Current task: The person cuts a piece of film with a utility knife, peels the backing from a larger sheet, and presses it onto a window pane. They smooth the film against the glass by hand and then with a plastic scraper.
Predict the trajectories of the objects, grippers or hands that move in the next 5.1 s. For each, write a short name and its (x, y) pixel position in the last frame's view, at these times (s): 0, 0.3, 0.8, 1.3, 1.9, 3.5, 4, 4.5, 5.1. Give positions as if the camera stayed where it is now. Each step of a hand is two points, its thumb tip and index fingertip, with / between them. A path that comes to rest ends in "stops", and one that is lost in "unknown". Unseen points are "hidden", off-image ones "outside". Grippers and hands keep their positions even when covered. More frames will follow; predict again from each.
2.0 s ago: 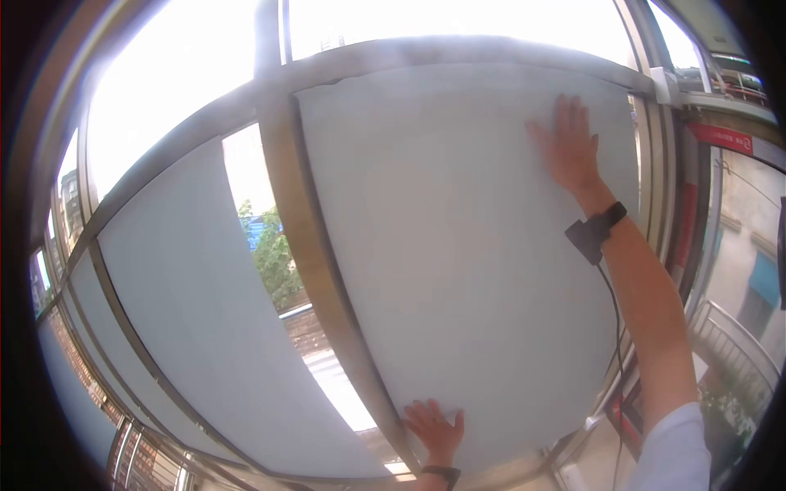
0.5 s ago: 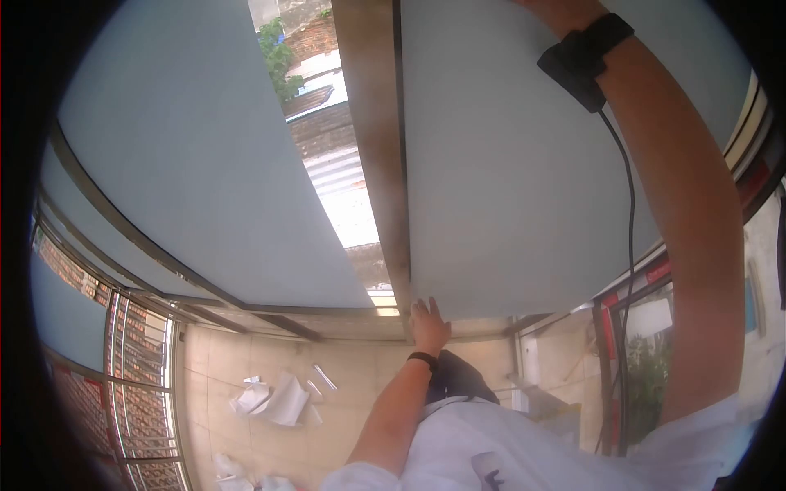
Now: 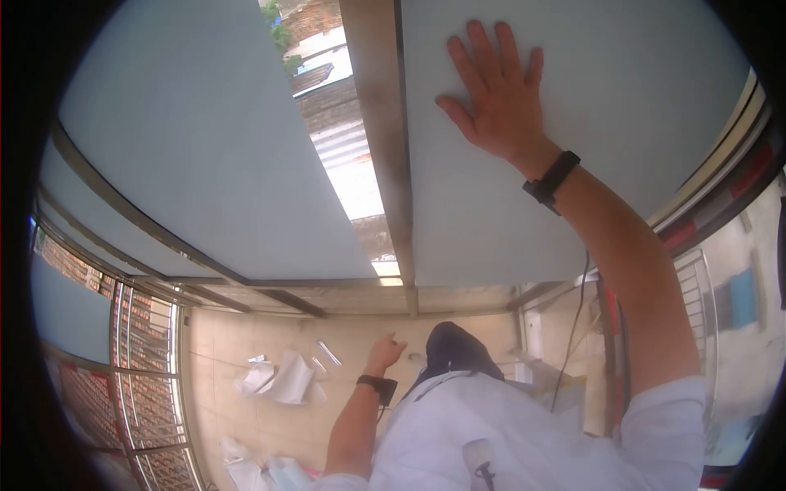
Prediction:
translucent white plastic scraper: hidden hidden (601, 433) (592, 437) (661, 342) hidden hidden hidden hidden
left hand: (406, 343)/(393, 331) (493, 391)/(491, 349) outside/(659, 483) (664, 411)/(642, 362) (632, 355)/(628, 331) unknown
right hand: (453, 90)/(459, 40) (559, 207)/(570, 151) (620, 420)/(630, 400) (587, 447)/(601, 445) (633, 348)/(637, 323) unknown

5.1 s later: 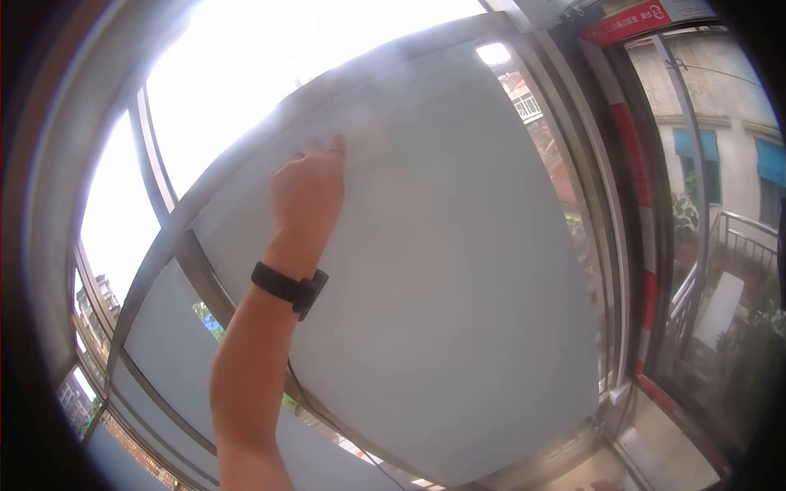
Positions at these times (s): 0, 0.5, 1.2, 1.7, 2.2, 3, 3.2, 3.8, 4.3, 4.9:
translucent white plastic scraper: (350, 147) (426, 98) (488, 69) hidden hidden (403, 461) outside outside outside (491, 490)
left hand: (325, 161)/(334, 140) (403, 105)/(404, 97) (468, 84)/(469, 87) unknown

